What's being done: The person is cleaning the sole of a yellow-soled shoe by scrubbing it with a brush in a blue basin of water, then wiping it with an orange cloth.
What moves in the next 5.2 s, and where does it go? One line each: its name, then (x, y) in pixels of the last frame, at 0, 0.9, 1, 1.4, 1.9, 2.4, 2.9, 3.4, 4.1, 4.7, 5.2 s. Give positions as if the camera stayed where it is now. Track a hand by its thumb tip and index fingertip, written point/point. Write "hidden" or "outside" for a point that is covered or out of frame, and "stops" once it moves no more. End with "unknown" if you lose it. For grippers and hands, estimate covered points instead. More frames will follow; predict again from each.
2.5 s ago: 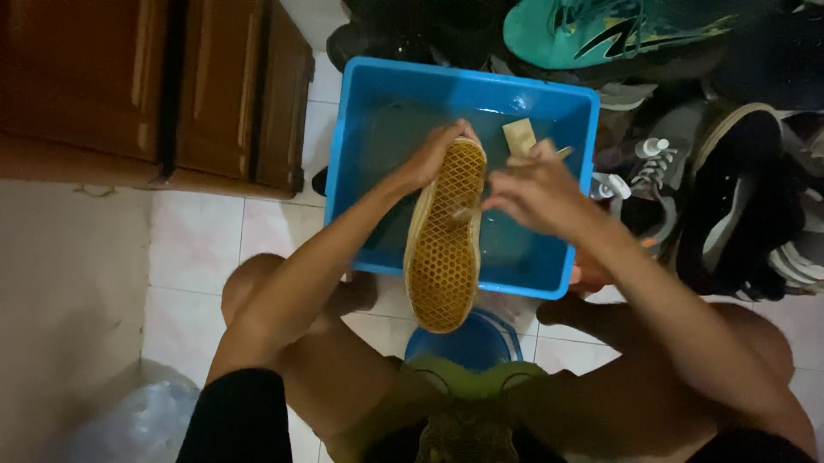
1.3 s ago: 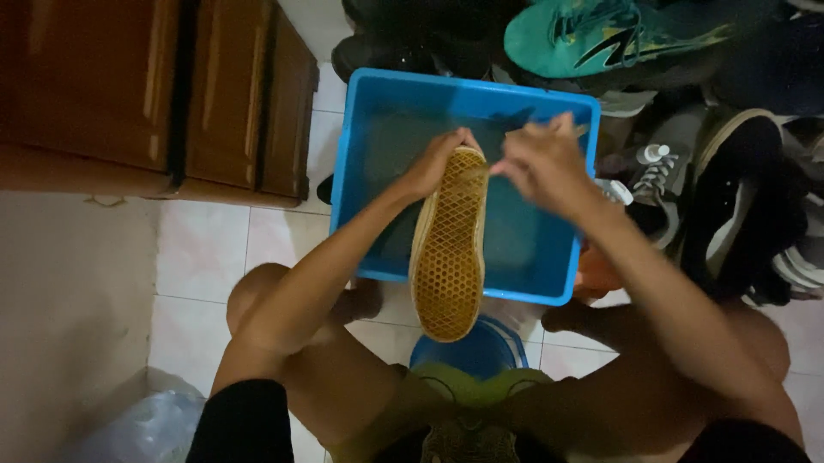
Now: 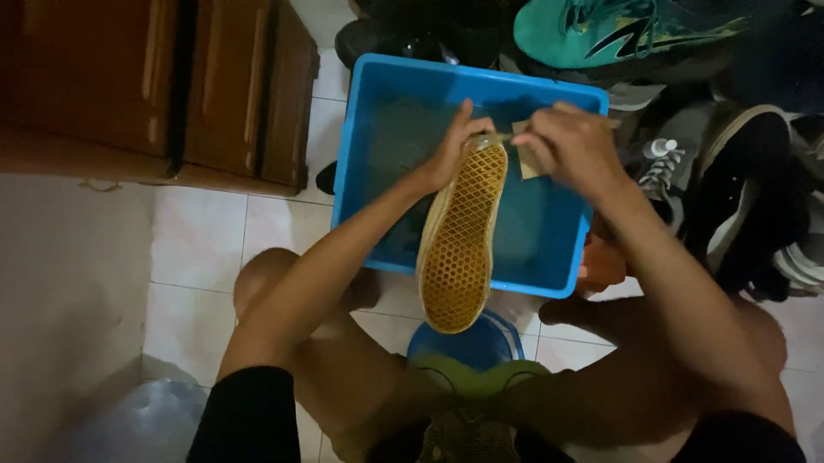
toothbrush: (543, 132) (536, 148) (525, 165) (500, 190) (523, 169) (508, 192) (510, 202) (528, 182) (526, 194) (528, 186) (510, 202)
left hand: (462, 114)/(493, 159) (486, 127)/(496, 140) (488, 130)/(490, 135) (489, 131)/(494, 150) (476, 130)/(478, 148) (479, 130)/(478, 149) (477, 131)/(479, 150) (479, 133)/(478, 150) (477, 128)/(476, 154) (476, 127)/(474, 147) (475, 121)/(472, 146)
right hand: (513, 139)/(539, 144) (510, 154)/(532, 161) (491, 175)/(510, 181) (465, 201)/(483, 204) (489, 180)/(513, 189) (471, 203)/(490, 204) (471, 218)/(492, 216) (498, 193)/(506, 198) (480, 206)/(485, 204) (496, 193)/(495, 197) (485, 209)/(486, 217)

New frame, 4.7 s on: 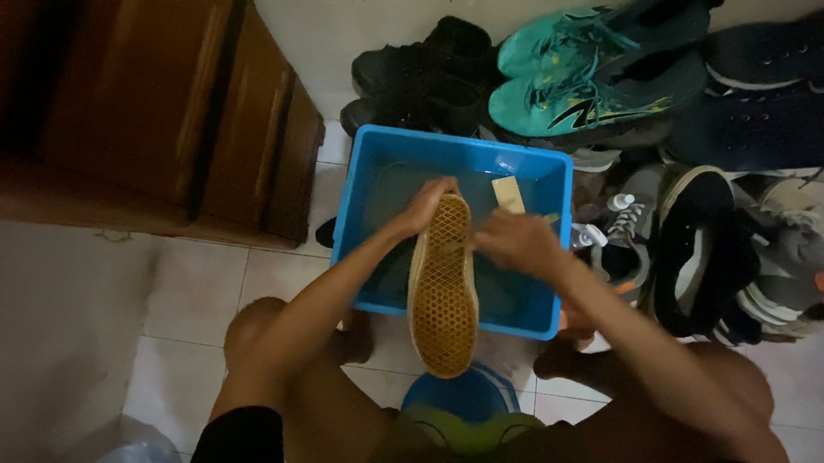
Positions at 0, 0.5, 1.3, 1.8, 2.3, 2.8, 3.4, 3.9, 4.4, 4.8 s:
toothbrush: (505, 234) (490, 248) (499, 239) (503, 245) (486, 258) (510, 240) (510, 241) (478, 253) (546, 225) (514, 250)
left hand: (459, 186)/(458, 202) (458, 180)/(456, 201) (457, 182)/(459, 201) (452, 182)/(457, 200) (460, 186)/(461, 200) (461, 188)/(464, 204) (462, 189)/(467, 199) (462, 186)/(459, 198) (446, 179)/(461, 194) (438, 182)/(464, 196)
right hand: (477, 240)/(476, 244) (468, 254)/(469, 261) (476, 238)/(481, 245) (480, 254)/(484, 256) (461, 267)/(469, 273) (494, 243)/(491, 252) (490, 246)/(497, 253) (459, 252)/(462, 263) (535, 228)/(536, 228) (517, 266)/(515, 269)

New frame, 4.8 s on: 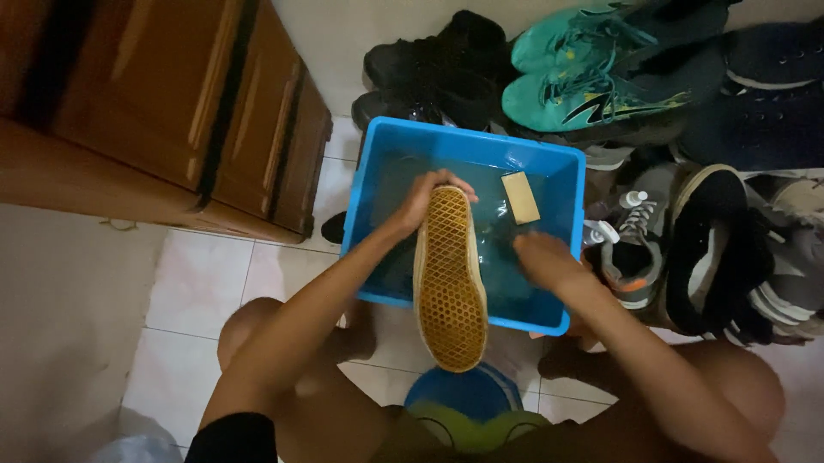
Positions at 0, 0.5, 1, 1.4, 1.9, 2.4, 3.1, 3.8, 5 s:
yellow-soled shoe: (449, 278) (451, 273) (451, 268) (451, 266) (452, 260) (456, 265) stops
toothbrush: (521, 244) (489, 284) (451, 306) (453, 298) (452, 276) (447, 296) (448, 291) (452, 294) (475, 266)
left hand: (448, 173)/(474, 189) (440, 165)/(461, 193) (442, 160)/(459, 196) (443, 161)/(456, 197) (454, 163)/(456, 195) (457, 164)/(467, 196) (451, 164)/(462, 198) (455, 166)/(446, 189) (459, 162)/(464, 191)
right hand: (524, 261)/(522, 264) (499, 312)/(481, 254) (458, 345)/(446, 287) (457, 328)/(455, 273) (448, 306)/(443, 252) (445, 330)/(441, 279) (448, 325)/(450, 265) (449, 321)/(454, 271) (477, 304)/(475, 248)

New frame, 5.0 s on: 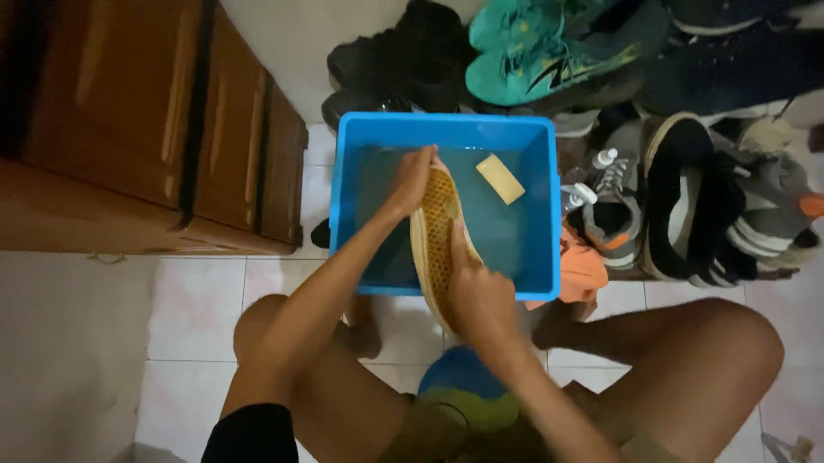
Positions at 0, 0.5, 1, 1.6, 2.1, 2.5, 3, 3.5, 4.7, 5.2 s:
toothbrush: (461, 240) (459, 276) (466, 239) (468, 270) (465, 223) (486, 247) (472, 213) (481, 253) (441, 241) (455, 259)
left hand: (431, 143)/(441, 170) (434, 142)/(446, 167) (433, 140)/(442, 164) (435, 146)/(444, 167) (433, 147)/(444, 168) (428, 137)/(440, 160) (432, 140)/(449, 163) (432, 141)/(447, 158) (426, 143)/(443, 169) (412, 138)/(427, 163)
right hand: (468, 277)/(458, 223) (468, 315)/(454, 260) (474, 277)/(467, 218) (479, 302)/(463, 248) (472, 248)/(468, 196) (490, 273)/(484, 226) (474, 235)/(470, 192) (486, 280)/(476, 232) (443, 273)/(433, 219) (464, 287)/(453, 266)

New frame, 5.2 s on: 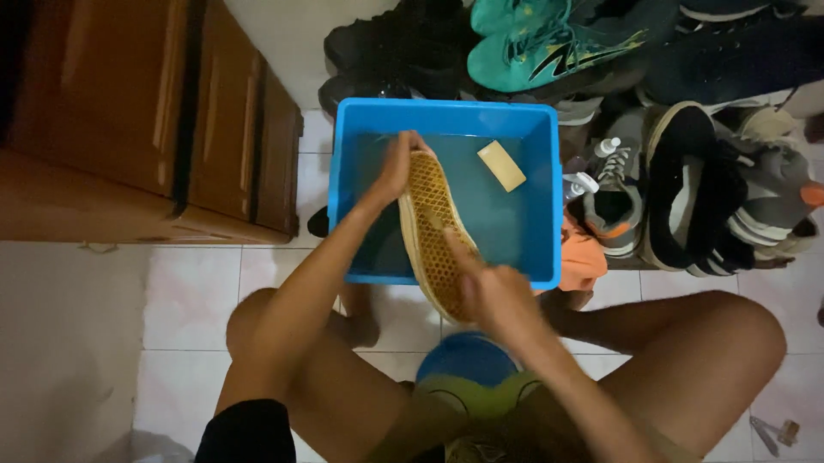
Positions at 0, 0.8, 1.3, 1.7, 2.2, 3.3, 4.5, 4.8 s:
toothbrush: (457, 250) (456, 271) (433, 264) (438, 260) (438, 256) (436, 235) (439, 252) (450, 237)
left hand: (414, 126)/(429, 152) (415, 122)/(424, 155) (402, 128)/(413, 156) (401, 132)/(407, 152) (408, 124)/(423, 151) stops
right hand: (467, 278)/(455, 256) (468, 303)/(451, 262) (441, 293)/(428, 244) (450, 289)/(434, 239) (443, 290)/(429, 234) (438, 264)/(428, 213) (444, 284)/(430, 232) (458, 271)/(442, 215)

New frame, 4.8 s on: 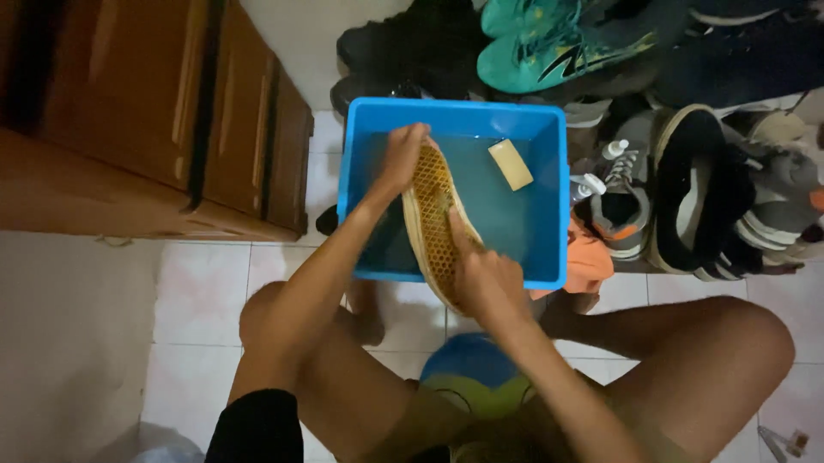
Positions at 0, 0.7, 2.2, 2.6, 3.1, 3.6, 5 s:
yellow-soled shoe: (440, 225) (444, 227) (440, 227) (440, 227) (443, 231) (443, 225) (406, 169)
toothbrush: (460, 231) (472, 247) (505, 208) (512, 217) hidden hidden hidden
left hand: (426, 122)/(436, 144) (431, 122)/(441, 144) (418, 127)/(428, 149) (412, 125)/(430, 153) (411, 120)/(430, 153) (434, 124)/(412, 140) (319, 70)/(366, 84)
right hand: (466, 265)/(452, 210) (479, 280)/(468, 230) (497, 211)/(492, 212) (598, 239)/(607, 206) (512, 320)/(521, 289) (507, 299)/(476, 306) (495, 225)/(472, 208)

